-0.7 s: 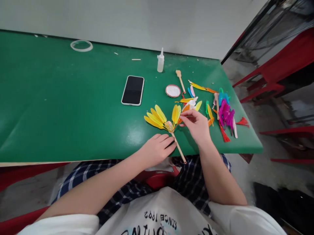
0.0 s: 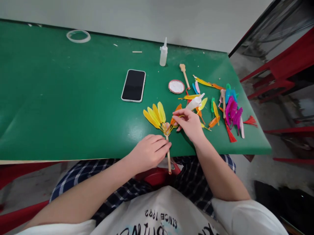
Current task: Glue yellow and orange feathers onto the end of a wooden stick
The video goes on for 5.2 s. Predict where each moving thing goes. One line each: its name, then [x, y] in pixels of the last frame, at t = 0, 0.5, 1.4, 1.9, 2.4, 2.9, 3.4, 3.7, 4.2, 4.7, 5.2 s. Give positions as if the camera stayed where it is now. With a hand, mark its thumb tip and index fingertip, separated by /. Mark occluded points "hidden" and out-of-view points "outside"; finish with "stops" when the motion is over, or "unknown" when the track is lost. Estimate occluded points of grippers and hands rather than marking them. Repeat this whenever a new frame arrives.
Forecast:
left hand: [166, 153]/[172, 147] [165, 141]/[168, 136] [166, 138]/[169, 131] [165, 139]/[169, 130] [165, 140]/[169, 131] [165, 141]/[168, 133] stops
right hand: [174, 116]/[174, 114] [176, 115]/[174, 113] [187, 111]/[183, 109] [173, 119]/[165, 118] [171, 123]/[171, 124] [171, 124]/[168, 125] [172, 124]/[171, 126] [171, 125]/[171, 126] [171, 124]/[169, 126] [172, 123]/[169, 126] [174, 121]/[169, 124]

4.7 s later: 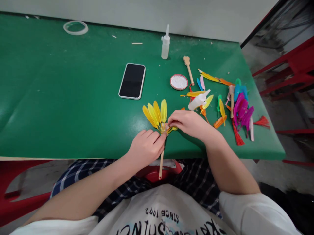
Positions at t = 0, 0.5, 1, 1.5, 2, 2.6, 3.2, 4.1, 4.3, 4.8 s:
orange feather: hidden hidden [173, 122] [175, 116] [172, 121] [171, 123] [172, 122] [172, 122] [172, 121] [175, 114]
right hand: [173, 123]/[169, 126] [174, 121]/[169, 124] [176, 116]/[171, 119] [193, 105]/[183, 103] [164, 109]/[161, 96] [161, 109]/[154, 95] [162, 108]/[155, 96] [162, 105]/[159, 94] [166, 105]/[159, 101] [168, 130]/[162, 126]

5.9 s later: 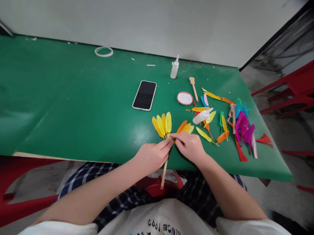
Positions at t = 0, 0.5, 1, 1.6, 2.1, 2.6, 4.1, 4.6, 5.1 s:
orange feather: [182, 126] [183, 126] [183, 125] [181, 128] [181, 128] [181, 128] [173, 123] stops
pale yellow feather: [169, 122] [168, 122] [169, 122] [169, 122] [168, 122] [169, 122] [161, 127] stops
left hand: [168, 152]/[174, 143] [169, 151]/[174, 143] [168, 152]/[173, 142] [168, 157]/[172, 148] [167, 153]/[171, 144] [167, 153]/[171, 144] [153, 111]/[153, 104] [163, 125]/[165, 114] [165, 126]/[168, 116]
right hand: [177, 138]/[169, 136] [182, 135]/[173, 133] [183, 134]/[175, 133] [179, 140]/[171, 140] stops

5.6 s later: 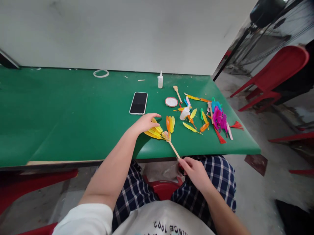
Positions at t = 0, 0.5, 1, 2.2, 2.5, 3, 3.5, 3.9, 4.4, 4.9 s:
wooden stick with yellow feathers: [166, 136] [166, 116] [156, 111] [172, 126] [167, 121] stops
orange feather: [168, 123] [170, 101] [163, 98] [208, 120] stops
golden yellow feather: [205, 119] [205, 119] [205, 119] [205, 119] [205, 119] [202, 115] [182, 119] stops
pale yellow feather: [157, 125] [156, 103] [149, 95] [179, 112] [170, 104] [170, 104] [173, 105] [173, 106] stops
left hand: [159, 124]/[161, 118] [128, 95]/[126, 89] [160, 109]/[160, 110] [178, 127]/[176, 128] [174, 119]/[172, 122] [175, 119]/[173, 123] [178, 124]/[174, 118] [178, 126]/[175, 119] [176, 123]/[175, 120] [176, 123]/[176, 121]
right hand: [179, 159]/[181, 170] [175, 141]/[178, 152] [160, 133]/[167, 141] [203, 114]/[202, 113] [211, 117]/[210, 116] [204, 119]/[206, 120] [191, 116]/[191, 121] [186, 116]/[186, 121] stops

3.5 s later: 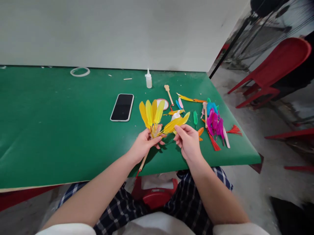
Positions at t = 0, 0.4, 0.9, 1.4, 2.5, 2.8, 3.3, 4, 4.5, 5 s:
wooden stick with yellow feathers: [155, 132] [156, 132] [155, 132] [155, 132] [157, 135] [151, 129] [151, 132] [147, 135] stops
orange feather: [200, 139] [200, 139] [200, 139] [200, 139] [200, 139] [200, 139] [193, 137] [163, 143] [131, 117] [110, 117]
glue bottle with yellow label: [176, 117] [176, 117] [176, 117] [176, 117] [176, 117] [176, 117] [176, 117] [176, 117] [176, 118] [177, 108]
golden yellow feather: [170, 128] [170, 127] [169, 127] [170, 128] [209, 117] [194, 115] stops
pale yellow feather: [159, 112] [159, 112] [158, 113] [156, 112] [160, 114] [147, 106] [151, 114] [143, 120] stops
left hand: [164, 137]/[161, 127] [164, 138]/[162, 127] [162, 135]/[163, 129] [161, 135]/[163, 130] [165, 142]/[165, 130] [158, 133]/[160, 137] [158, 139]/[152, 148] [163, 147]/[163, 147] [147, 123]/[145, 124] [133, 116]/[131, 118]
right hand: [180, 126]/[181, 131] [174, 126]/[174, 131] [173, 126]/[174, 130] [175, 125]/[174, 130] [220, 114]/[217, 116] [201, 126]/[201, 124] [193, 137]/[194, 138] [169, 143]/[163, 141] [171, 122]/[175, 117] [171, 114]/[175, 103]

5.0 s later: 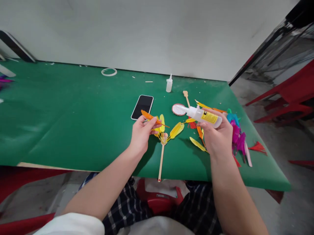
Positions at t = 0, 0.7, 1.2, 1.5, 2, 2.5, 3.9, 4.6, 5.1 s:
wooden stick with yellow feathers: [164, 138] [164, 138] [163, 139] [163, 139] [163, 148] stops
orange feather: [149, 117] [150, 112] [159, 142] [164, 161] [147, 118] [161, 129] [166, 135] stops
glue bottle with yellow label: [204, 116] [199, 125] [170, 117] [178, 103] [203, 110] [214, 128] [201, 125] [198, 128] [204, 122]
pale yellow feather: [162, 123] [162, 123] [163, 123] [166, 113] [164, 116] [161, 120] stops
right hand: [199, 121]/[202, 111] [197, 118]/[197, 119] [161, 122]/[163, 116] [166, 111]/[169, 106] [196, 101]/[195, 95] [232, 112]/[213, 117] [210, 113]/[194, 118] [196, 121]/[188, 117] [217, 111]/[198, 111]

